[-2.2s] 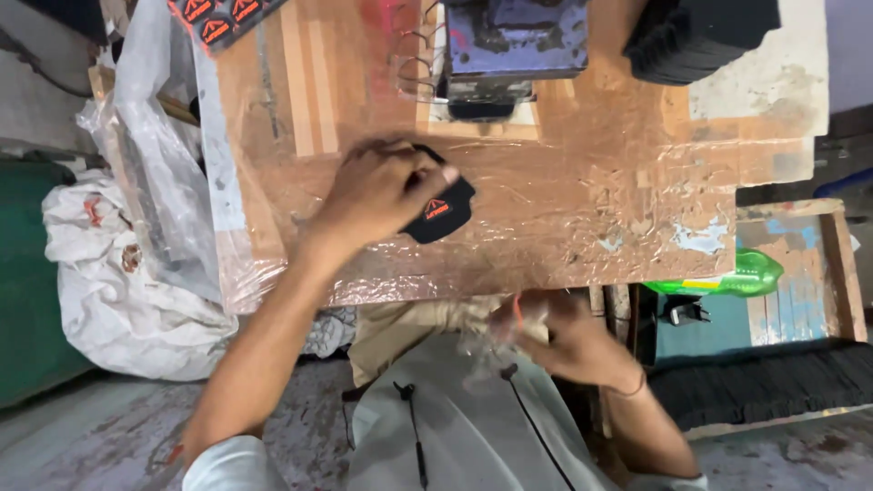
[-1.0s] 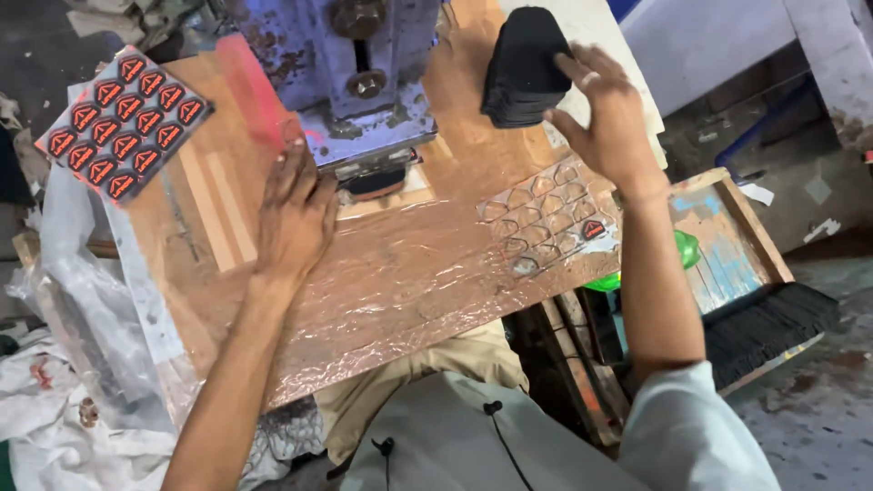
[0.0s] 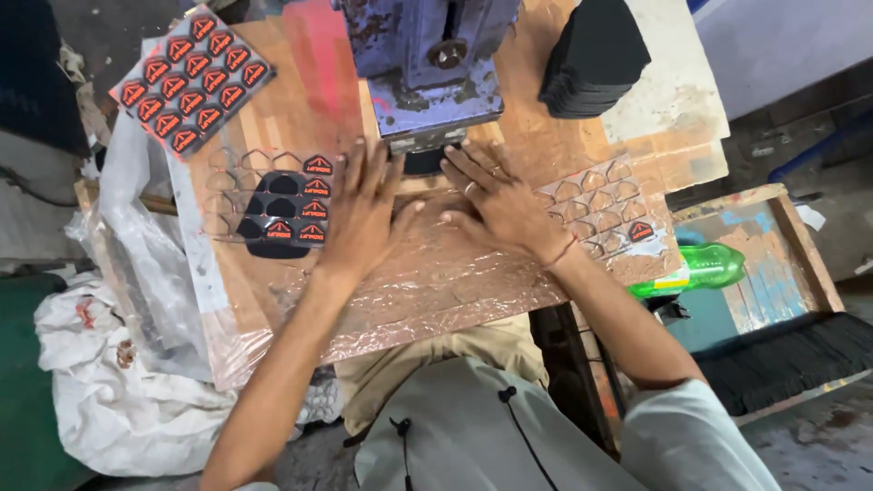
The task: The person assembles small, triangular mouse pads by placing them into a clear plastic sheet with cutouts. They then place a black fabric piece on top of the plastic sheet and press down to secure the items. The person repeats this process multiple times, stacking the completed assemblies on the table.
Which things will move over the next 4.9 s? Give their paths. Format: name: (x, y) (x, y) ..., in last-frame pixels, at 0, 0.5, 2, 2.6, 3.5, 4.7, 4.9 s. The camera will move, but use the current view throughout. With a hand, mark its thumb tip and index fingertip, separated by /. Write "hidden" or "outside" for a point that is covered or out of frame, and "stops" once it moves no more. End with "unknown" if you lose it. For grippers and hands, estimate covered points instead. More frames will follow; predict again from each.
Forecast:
clear plastic cutout sheet with one orange logo: (597, 211) (597, 211) (369, 141) (365, 138) (354, 136) stops
left hand: (420, 203)/(392, 147) (422, 213)/(400, 160) (418, 212)/(402, 168) (428, 217)/(414, 163) (429, 215)/(404, 156) (428, 219)/(408, 161) (407, 251)/(396, 206)
right hand: (445, 216)/(448, 160) (448, 210)/(446, 158) (444, 163)/(438, 146) (436, 149)/(446, 159) (440, 205)/(445, 159) (441, 209)/(451, 158) (488, 222)/(490, 198)

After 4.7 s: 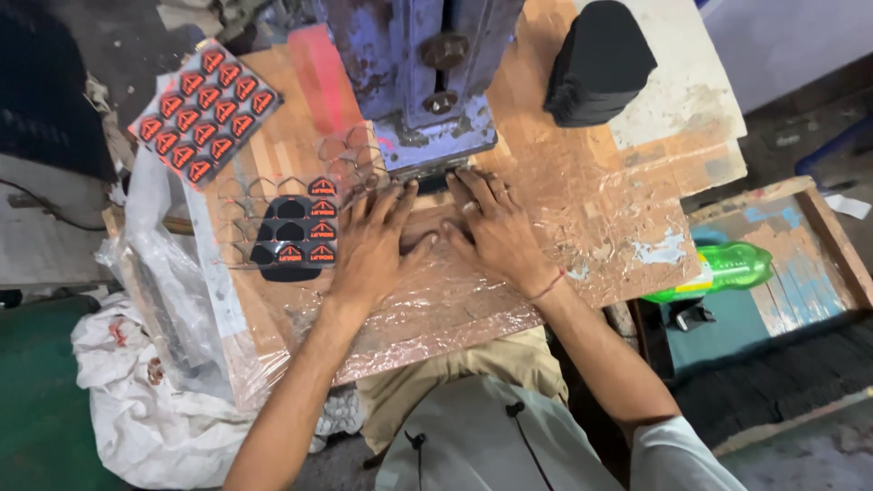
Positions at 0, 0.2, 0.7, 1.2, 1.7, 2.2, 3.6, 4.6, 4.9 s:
clear plastic cutout sheet with one orange logo: (355, 158) (355, 158) (355, 158) (355, 158) (355, 158) (355, 158) (355, 158) (366, 276) (233, 233)
clear plastic cutout sheet with a row of orange logos: (278, 224) (278, 224) (278, 224) (278, 224) (278, 224) (250, 322) (555, 201) (594, 236) (594, 236)
black fabric piece: (288, 239) (288, 239) (288, 239) (288, 239) (288, 239) (239, 339) (188, 280) hidden hidden
black fabric piece: (428, 180) (431, 174) (431, 174) (431, 174) (431, 174) (431, 174) (431, 174) (415, 274) (272, 233)
black fabric piece: (608, 48) (608, 48) (608, 48) (608, 48) (608, 48) (608, 48) (608, 48) (612, 62) (449, 243)
left hand: (433, 236)/(411, 179) (412, 270)/(399, 227) (351, 299)/(334, 288) (352, 312)/(334, 299) (298, 233)/(209, 187) (257, 351)/(221, 340) (231, 267)/(210, 240) (395, 326)/(393, 286) (316, 276)/(268, 234)
right hand: (445, 226)/(454, 175) (493, 240)/(495, 215) (530, 264)/(529, 258) (526, 270)/(527, 263) (521, 259)/(522, 250) (469, 318)/(465, 276) (599, 213)/(601, 205) (639, 110)/(637, 97) (478, 313)/(472, 265)

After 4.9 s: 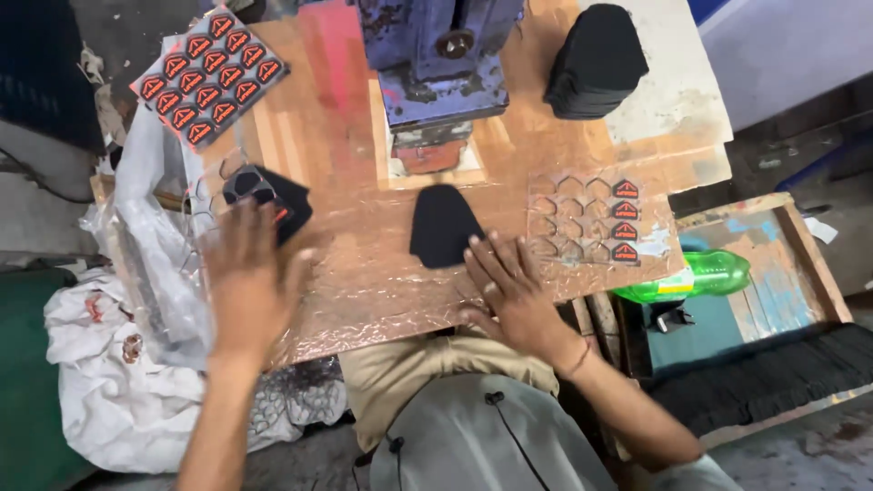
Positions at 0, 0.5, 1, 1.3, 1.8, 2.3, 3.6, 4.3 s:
clear plastic cutout sheet with one orange logo: (229, 202) (233, 222) (233, 222) (233, 222) (233, 222) (233, 222) (212, 219) (340, 288)
clear plastic cutout sheet with a row of orange logos: (587, 220) (587, 220) (597, 222) (557, 239) (403, 200) (402, 182) (395, 177) (395, 177)
black fabric piece: (269, 205) (268, 209) (268, 209) (268, 209) (268, 209) (268, 209) hidden (360, 243)
black fabric piece: (445, 225) (428, 165) (431, 154) stops
left hand: (310, 251)/(264, 206) (426, 210)/(400, 160) (424, 217)/(403, 166) (427, 217)/(406, 167) (412, 216)/(409, 167) (403, 206)/(408, 173) (309, 178)/(313, 158) (343, 251)/(341, 243)
right hand: (471, 298)/(467, 249) (450, 210)/(450, 163) (616, 221)/(670, 192) (617, 248)/(611, 239) (454, 184)/(454, 157) (459, 188)/(458, 157) (484, 233)/(480, 216) (370, 249)/(361, 220)

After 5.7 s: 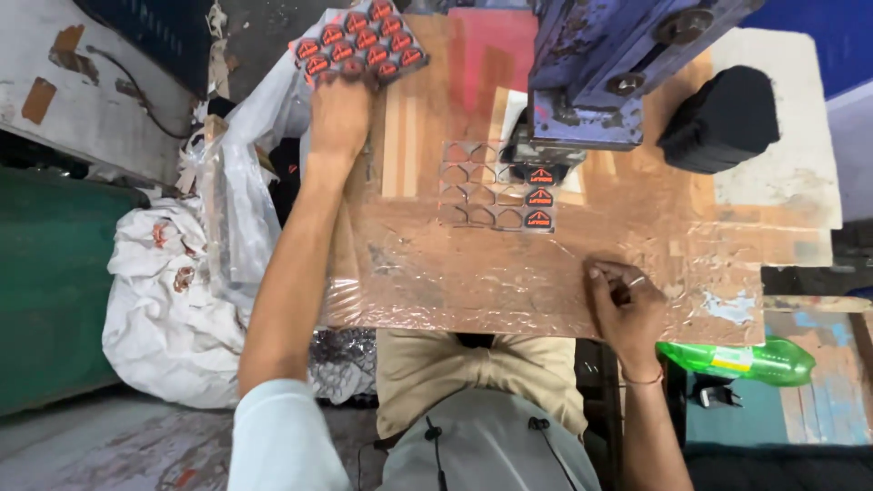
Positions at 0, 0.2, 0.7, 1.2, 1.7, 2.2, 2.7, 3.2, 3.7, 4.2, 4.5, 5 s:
clear plastic cutout sheet with a row of orange logos: (498, 187) (498, 187) (520, 199) (455, 241) (355, 228) (355, 228) (355, 228) (355, 228) (355, 228) (355, 228) (355, 228) (368, 294)
clear plastic sheet full of orange logos: (359, 45) (438, 147) (712, 267) (700, 270) (700, 270) (700, 270) (742, 305) (576, 202) (582, 195) stops
black fabric piece: (535, 172) (535, 172) (535, 172) (475, 177) (370, 173) (370, 173) (370, 173) (370, 173) (370, 173) (370, 173) (370, 173) (395, 255)
black fabric piece: (734, 109) (734, 109) (734, 109) (745, 115) (531, 188) (535, 177) stops
left hand: (374, 91)/(367, 74) (428, 207)/(431, 200) (558, 173)/(549, 104) (475, 213)/(463, 163) (490, 211)/(474, 144) (515, 227)/(513, 174) (518, 228)/(517, 177) (504, 216)/(514, 182) (518, 226)/(521, 181) (522, 225)/(526, 179) (510, 219)/(511, 167) (412, 271)/(394, 229)
right hand: (596, 269)/(600, 264) (597, 268)/(598, 252) (754, 259)/(825, 230) (757, 164)/(766, 145) (532, 257)/(560, 201) (541, 228)/(557, 185) (771, 321)/(774, 316) (606, 202)/(614, 186) (611, 192)/(622, 173) (612, 194)/(624, 170) (623, 201)/(645, 173) (538, 316)/(563, 324)

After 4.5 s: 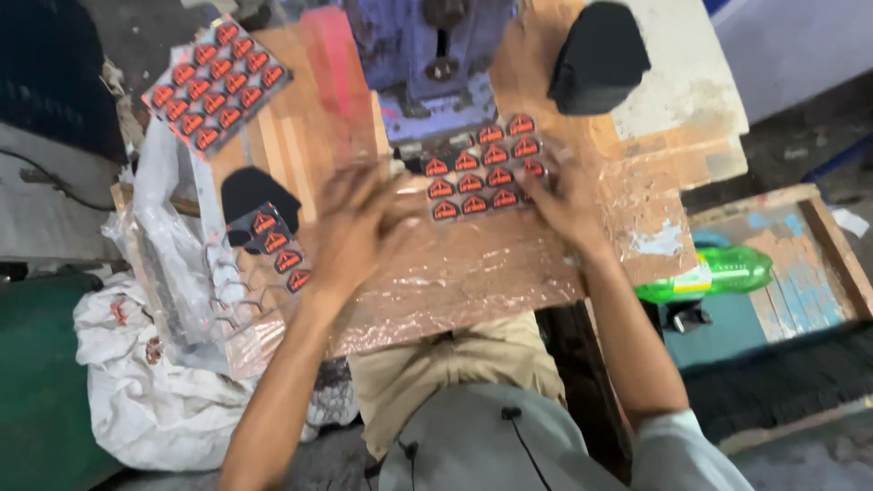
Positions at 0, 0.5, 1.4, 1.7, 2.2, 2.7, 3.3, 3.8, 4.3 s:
clear plastic cutout sheet with a row of orange logos: (259, 269) (290, 341) (553, 248) (560, 227) (602, 235) (602, 235) (602, 235) (602, 235) (666, 233)
clear plastic sheet full of orange logos: (483, 169) (483, 169) (483, 169) (483, 169) (493, 176) (402, 292) (265, 268) stops
black fabric piece: (259, 207) (306, 294) (213, 267) (186, 219) hidden hidden hidden hidden hidden
black fabric piece: (427, 164) (427, 164) (427, 164) (427, 164) (441, 160) (338, 249) (214, 229) stops
black fabric piece: (606, 45) (606, 45) (606, 45) (606, 45) (606, 45) (604, 64) (427, 175) (431, 166) (433, 167)
left hand: (411, 222)/(395, 172) (326, 304)/(296, 268) (223, 265)/(150, 237) (196, 241)/(144, 230) (448, 161)/(410, 103) (344, 266)/(330, 248) (415, 214)/(382, 159) (424, 215)/(405, 169) (420, 217)/(407, 173)
right hand: (520, 170)/(532, 137) (457, 314)/(484, 314) (612, 216)/(611, 204) (622, 194)/(627, 174) (663, 178)/(693, 146) (631, 98)/(627, 82) (448, 235)/(455, 177) (451, 216)/(452, 170) (694, 254)/(690, 261)

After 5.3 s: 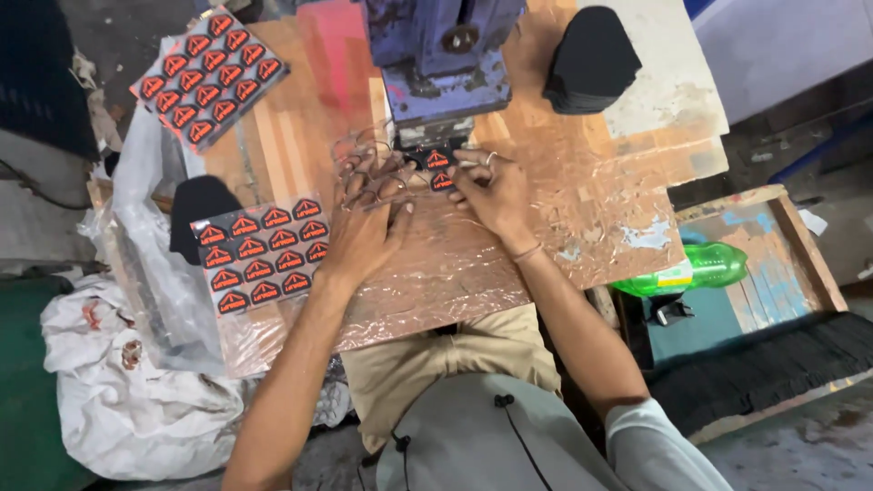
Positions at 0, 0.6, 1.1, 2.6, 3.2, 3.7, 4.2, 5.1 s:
clear plastic cutout sheet with a row of orange logos: (396, 164) (395, 164) (356, 163) (356, 163) (407, 161) (401, 162) (269, 194) (269, 195)
clear plastic sheet full of orange logos: (265, 254) (265, 254) (265, 254) (548, 180) (600, 194) (592, 205) (592, 205) (620, 207)
black fabric piece: (205, 217) (205, 217) (162, 219) (166, 213) hidden hidden hidden hidden
black fabric piece: (430, 157) (430, 157) (430, 157) (430, 157) (430, 157) (426, 144) (296, 159) (288, 151)
black fabric piece: (597, 50) (597, 50) (597, 50) (597, 50) (597, 50) (600, 45) (424, 160) (432, 154)
left hand: (409, 205)/(410, 163) (411, 205)/(408, 165) (212, 225)/(158, 188) (182, 221)/(139, 229) (418, 143)/(352, 72) (423, 150)/(399, 101) (319, 187)/(252, 131) (422, 203)/(404, 158)
right hand: (451, 172)/(456, 155) (449, 175)/(453, 157) (472, 230)/(466, 221) (594, 179)/(609, 169) (630, 164)/(671, 121) (639, 70)/(645, 55) (442, 216)/(450, 158) (636, 215)/(674, 198)

